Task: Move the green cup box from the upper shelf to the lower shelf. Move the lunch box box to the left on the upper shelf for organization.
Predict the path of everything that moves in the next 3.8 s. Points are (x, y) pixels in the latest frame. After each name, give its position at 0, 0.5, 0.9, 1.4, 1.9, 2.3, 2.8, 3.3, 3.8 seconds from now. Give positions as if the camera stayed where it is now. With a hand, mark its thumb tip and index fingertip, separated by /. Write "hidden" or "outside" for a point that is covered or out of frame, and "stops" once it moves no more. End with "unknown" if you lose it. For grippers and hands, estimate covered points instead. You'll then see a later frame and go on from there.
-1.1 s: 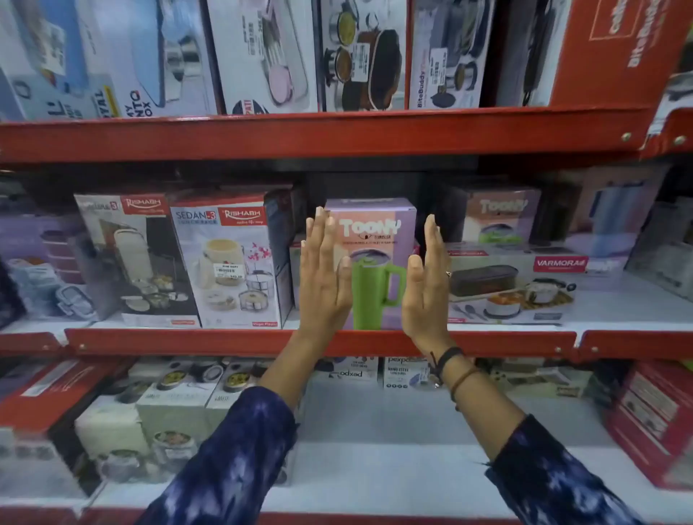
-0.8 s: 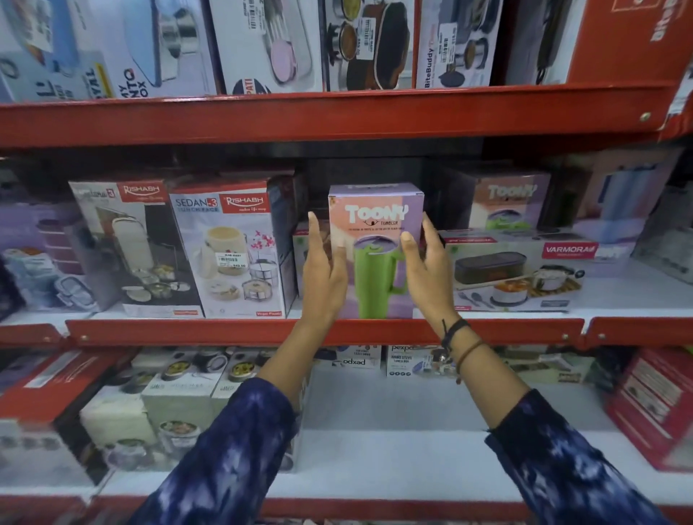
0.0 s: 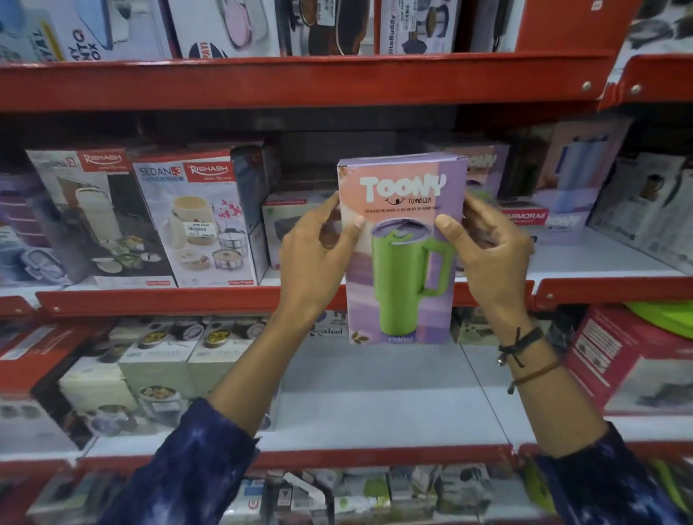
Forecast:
purple Toony box with green tumbler picture: (401, 252) (411, 345) (411, 371) (408, 382) stops
white Varmora lunch box carton: (518, 223) (518, 223) (518, 223) (518, 223) (518, 223) (538, 206) (478, 220) (402, 234) (326, 233)
left hand: (360, 215)/(341, 190) (376, 338)/(364, 308) (378, 381)/(374, 359) (374, 390)/(372, 363) (413, 256)/(399, 234) (413, 240)/(406, 226) (344, 249)/(335, 232) (309, 256)/(300, 235) (290, 262)/(262, 235)
right hand: (441, 218)/(460, 189) (444, 336)/(455, 303) (440, 377)/(444, 349) (436, 384)/(440, 362) (529, 250)/(544, 231) (533, 246)/(540, 228) (509, 243)/(515, 228) (453, 243)/(468, 227) (382, 251)/(401, 228)

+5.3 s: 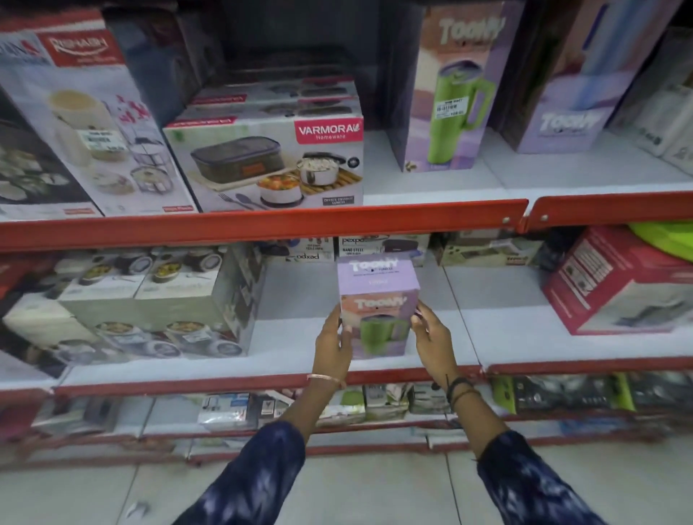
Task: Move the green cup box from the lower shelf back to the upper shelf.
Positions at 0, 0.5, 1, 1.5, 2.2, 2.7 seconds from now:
purple Toony box with green tumbler picture: (378, 311) (379, 306) (407, 267) (468, 177) (488, 114) (474, 114)
left hand: (349, 325)/(340, 305) (330, 312)/(326, 293) (348, 250)/(344, 222) (402, 160)/(394, 125) (438, 118)/(429, 87) (433, 123)/(418, 80)
right hand: (413, 317)/(414, 300) (426, 319)/(429, 295) (467, 240)/(476, 213) (516, 185)/(555, 119) (521, 130)/(547, 86) (505, 122)/(526, 84)

